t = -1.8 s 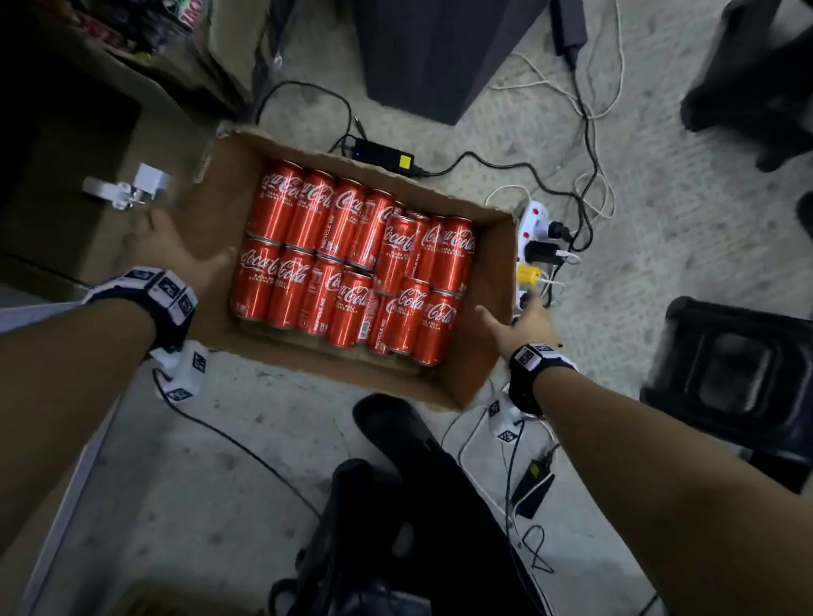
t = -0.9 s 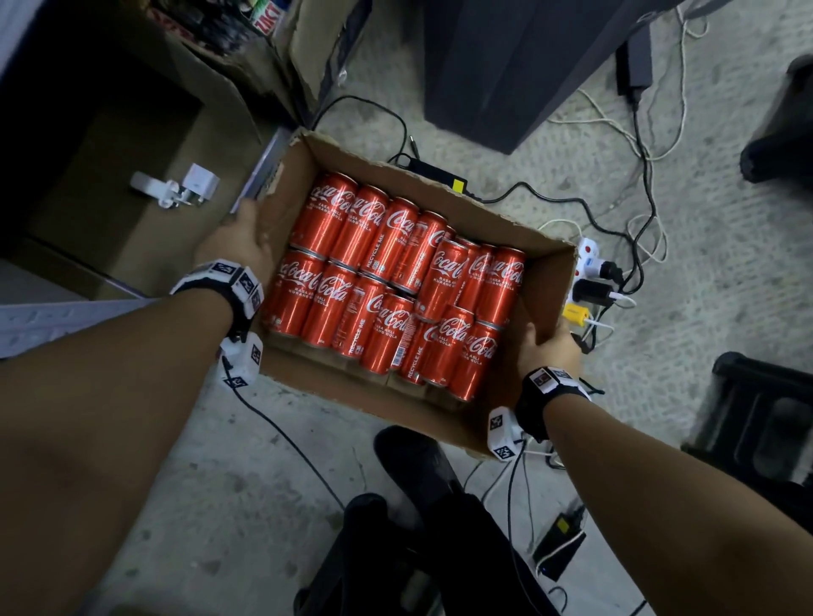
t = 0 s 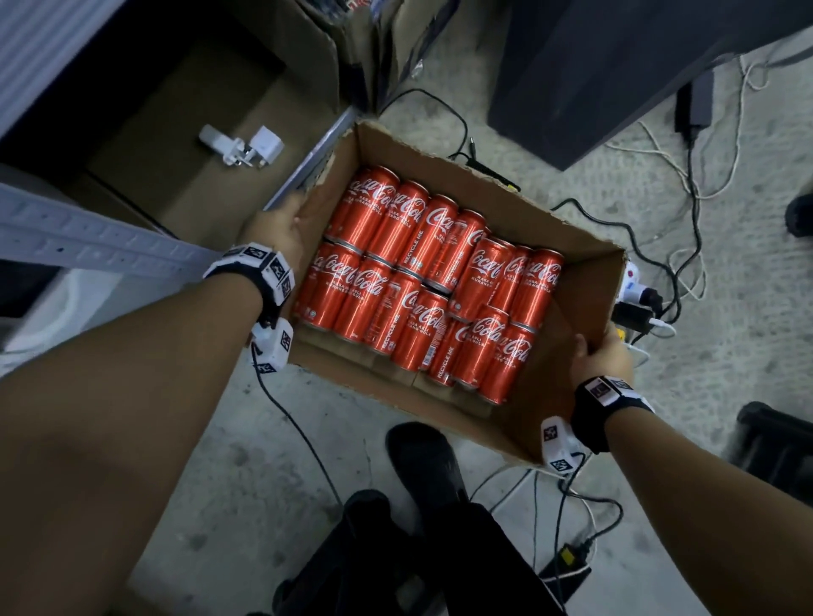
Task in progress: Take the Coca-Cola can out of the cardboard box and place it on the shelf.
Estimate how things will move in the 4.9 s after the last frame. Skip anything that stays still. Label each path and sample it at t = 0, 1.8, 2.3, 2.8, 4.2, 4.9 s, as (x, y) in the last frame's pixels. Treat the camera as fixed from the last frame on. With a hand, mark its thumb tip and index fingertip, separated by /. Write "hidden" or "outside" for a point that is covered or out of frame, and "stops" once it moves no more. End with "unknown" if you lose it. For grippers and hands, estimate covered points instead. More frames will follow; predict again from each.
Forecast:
open cardboard box: (445, 298) (304, 420) (186, 544) (151, 572) (117, 595) (117, 595)
red Coca-Cola can: (506, 365) (506, 365) (506, 365) (506, 365) (506, 365) (353, 384)
left hand: (292, 221)/(305, 196) (152, 506)/(152, 494) outside outside (263, 518)/(220, 509) (270, 478)/(229, 469)

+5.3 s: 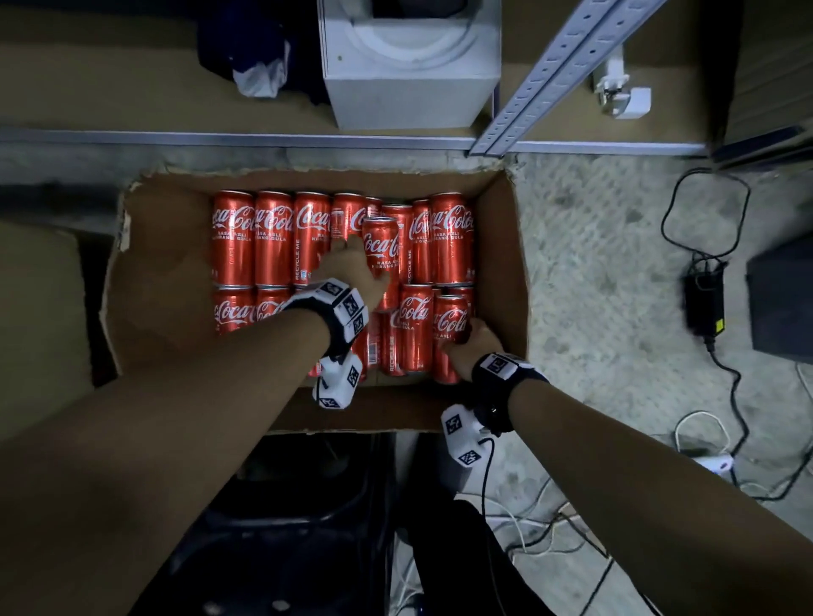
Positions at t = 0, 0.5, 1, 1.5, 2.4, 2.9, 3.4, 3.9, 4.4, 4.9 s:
red Coca-Cola can: (381, 260) (381, 254) (392, 266) (331, 291) hidden hidden hidden hidden hidden hidden
red Coca-Cola can: (450, 335) (449, 335) (449, 334) (461, 359) hidden hidden hidden hidden hidden hidden
left hand: (389, 273)/(355, 244) (405, 262)/(349, 233) (412, 286)/(372, 260) (362, 311)/(340, 279) unknown
right hand: (441, 338)/(455, 326) (431, 328)/(465, 316) (431, 322)/(463, 313) (437, 336)/(467, 326) unknown

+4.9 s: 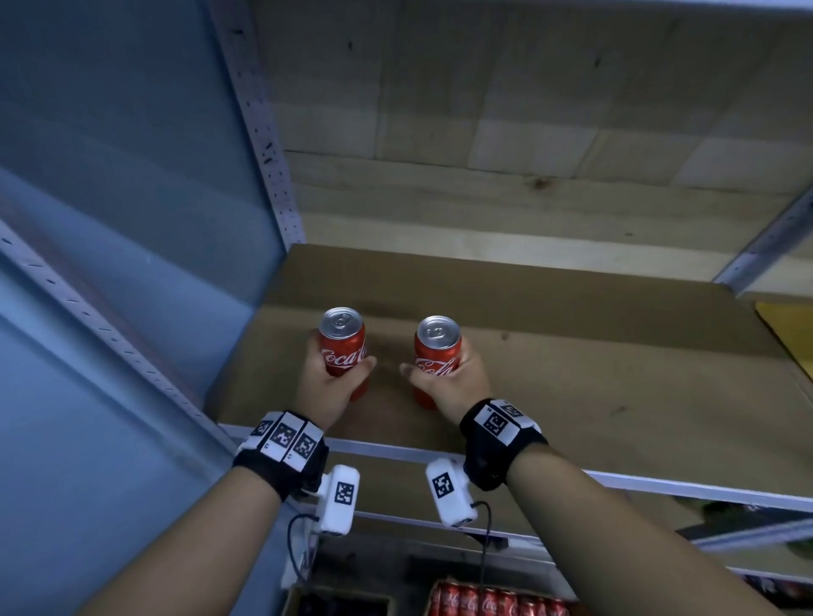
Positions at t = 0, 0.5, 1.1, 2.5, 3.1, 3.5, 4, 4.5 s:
red Coca-Cola can: (343, 351) (344, 352) (352, 321) (336, 221) (338, 226) (338, 226) (338, 226) hidden
red Coca-Cola can: (436, 359) (440, 363) (395, 320) (367, 224) (368, 228) (368, 228) (368, 228) hidden
left hand: (373, 363)/(345, 333) (355, 385)/(323, 342) (361, 349)/(336, 309) (354, 240)/(331, 220) (357, 280)/(344, 269) (394, 378)/(370, 341) (528, 591)/(482, 541) outside
right hand: (402, 372)/(425, 346) (433, 394)/(461, 350) (380, 340)/(411, 308) (357, 239)/(386, 213) (398, 308)/(417, 280) (501, 412)/(514, 367) outside/(688, 543) outside

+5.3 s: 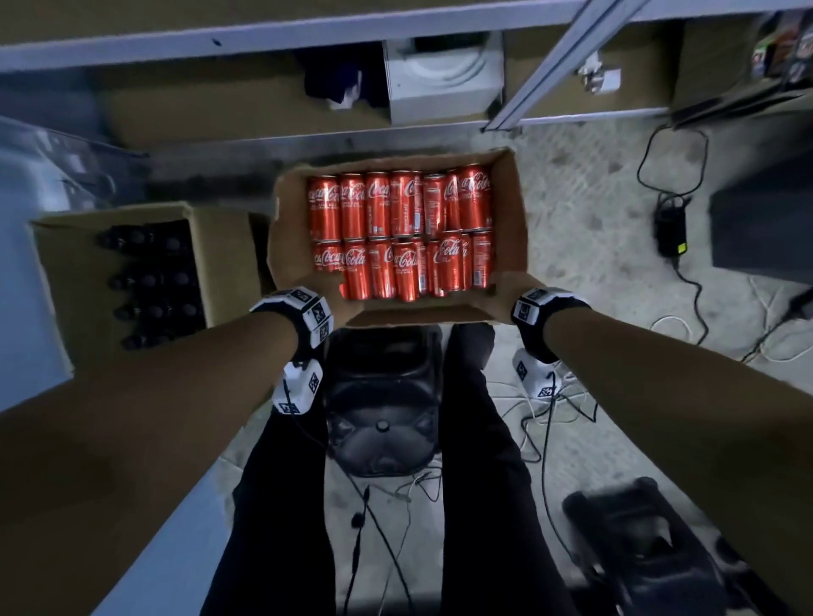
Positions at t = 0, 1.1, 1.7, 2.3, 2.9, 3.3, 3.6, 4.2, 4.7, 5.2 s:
red Coca-Cola can: (406, 272) (409, 262) (423, 272) (395, 271) (249, 287) hidden hidden hidden hidden hidden
red Coca-Cola can: (451, 263) (451, 258) (468, 262) (475, 266) (562, 277) hidden hidden hidden hidden hidden
left hand: (375, 299)/(358, 284) (417, 279)/(403, 254) (434, 284)/(404, 266) (415, 278)/(405, 260) (329, 315)/(295, 252) unknown
right hand: (456, 295)/(476, 284) (437, 267)/(461, 247) (457, 274)/(467, 263) (450, 262)/(464, 252) (505, 293)/(525, 254) unknown

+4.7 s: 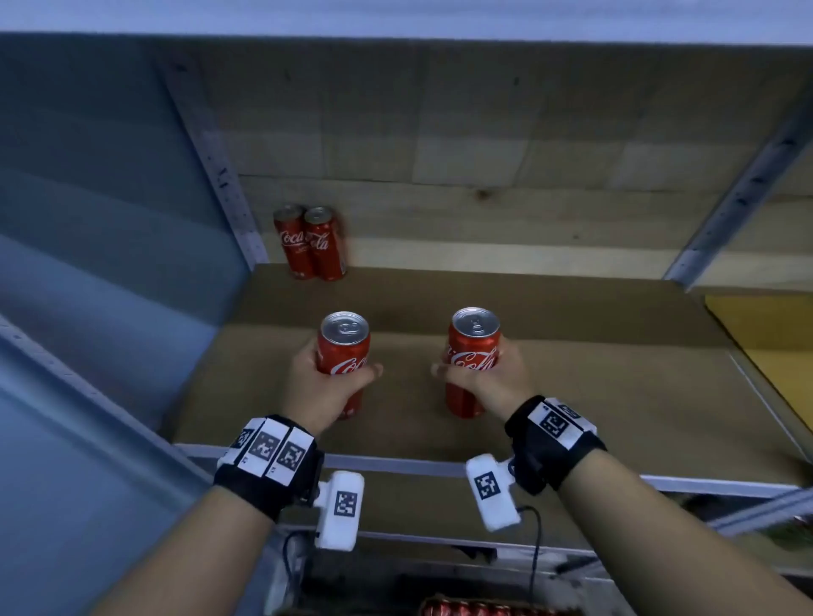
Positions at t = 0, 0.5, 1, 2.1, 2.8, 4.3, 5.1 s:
red Coca-Cola can: (343, 362) (339, 364) (331, 367) (361, 269) (352, 245) stops
red Coca-Cola can: (471, 361) (429, 366) (434, 369) (395, 269) (389, 246) stops
left hand: (380, 371)/(357, 348) (372, 375)/(351, 349) (348, 404)/(321, 367) (374, 302)/(352, 275) (368, 270)/(331, 267) (361, 311)/(340, 296) outside/(525, 592)
right hand: (430, 374)/(451, 349) (391, 380)/(414, 359) (412, 406)/(445, 356) (382, 293)/(408, 267) (381, 265)/(405, 248) (421, 311)/(432, 289) outside/(716, 585)

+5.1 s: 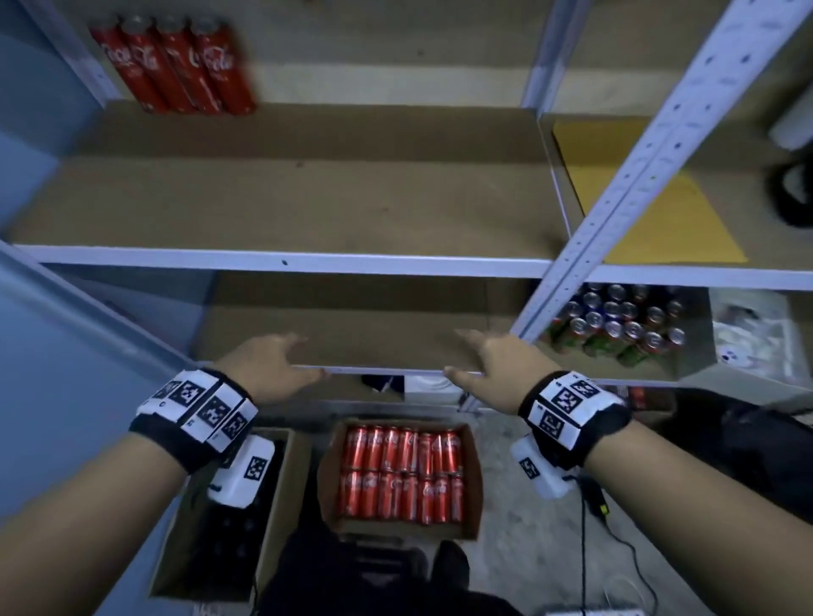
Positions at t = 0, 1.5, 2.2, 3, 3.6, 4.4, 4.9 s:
red Coca-Cola can: (370, 495) (370, 495) (370, 495) (368, 492) (377, 495) (361, 472) (325, 404)
red Coca-Cola can: (387, 497) (387, 497) (386, 490) (409, 496) (423, 495) (435, 473) (440, 401)
left hand: (330, 369)/(307, 338) (364, 515)/(355, 510) (374, 494)/(365, 493) (376, 484)/(362, 476) (385, 493)/(372, 484) (377, 471)/(372, 460) (339, 420)/(334, 404)
right hand: (445, 368)/(458, 327) (399, 516)/(414, 509) (377, 494)/(386, 491) (402, 505)/(405, 499) (407, 498)/(418, 493) (421, 481)/(425, 470) (418, 415)/(431, 403)

